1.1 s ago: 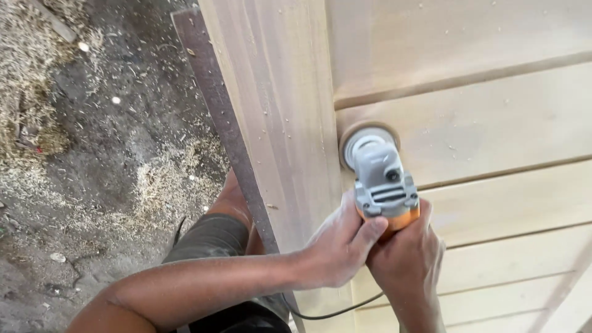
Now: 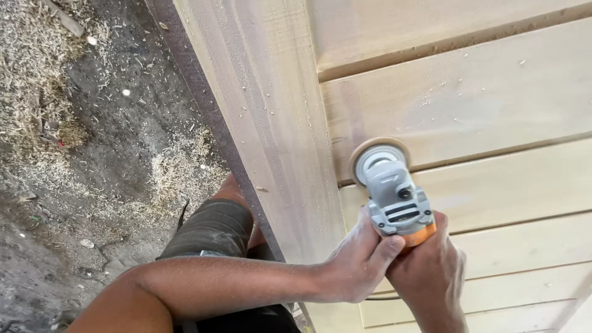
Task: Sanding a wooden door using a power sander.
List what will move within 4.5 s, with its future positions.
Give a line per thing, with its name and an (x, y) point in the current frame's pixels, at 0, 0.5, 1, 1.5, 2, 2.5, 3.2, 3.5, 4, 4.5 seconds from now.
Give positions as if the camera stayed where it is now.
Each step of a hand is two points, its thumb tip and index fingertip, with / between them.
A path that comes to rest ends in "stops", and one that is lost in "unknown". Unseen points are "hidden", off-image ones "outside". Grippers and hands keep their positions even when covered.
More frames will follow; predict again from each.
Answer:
orange and grey power sander: (396, 199) (395, 145) (398, 137) (390, 133) (379, 183) (426, 209) (380, 206) (381, 190) (381, 148) (382, 92)
left hand: (402, 241)/(408, 211) (401, 184)/(401, 158) (406, 170)/(406, 144) (395, 164)/(392, 147) (378, 212)/(389, 184) (430, 250)/(428, 223) (382, 247)/(380, 222) (379, 230)/(380, 204) (377, 187)/(376, 168) (380, 136)/(385, 122)
right hand: (384, 229)/(423, 220) (376, 186)/(422, 171) (382, 181)/(429, 163) (371, 176)/(419, 161) (366, 216)/(407, 200) (408, 234)/(447, 229) (371, 236)/(401, 226) (368, 222)/(402, 214) (369, 184)/(408, 172) (361, 137)/(409, 120)

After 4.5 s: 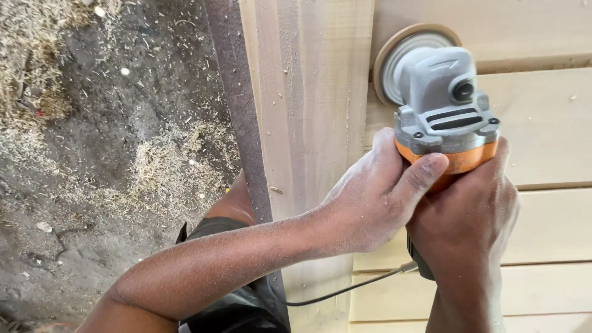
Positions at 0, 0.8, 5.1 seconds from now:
orange and grey power sander: (442, 113) (449, 173) outside
black power cord: (338, 292) hidden outside
left hand: (444, 159)/(436, 146) (474, 207)/(461, 179) unknown
right hand: (407, 158)/(463, 148) (425, 214)/(477, 198) outside

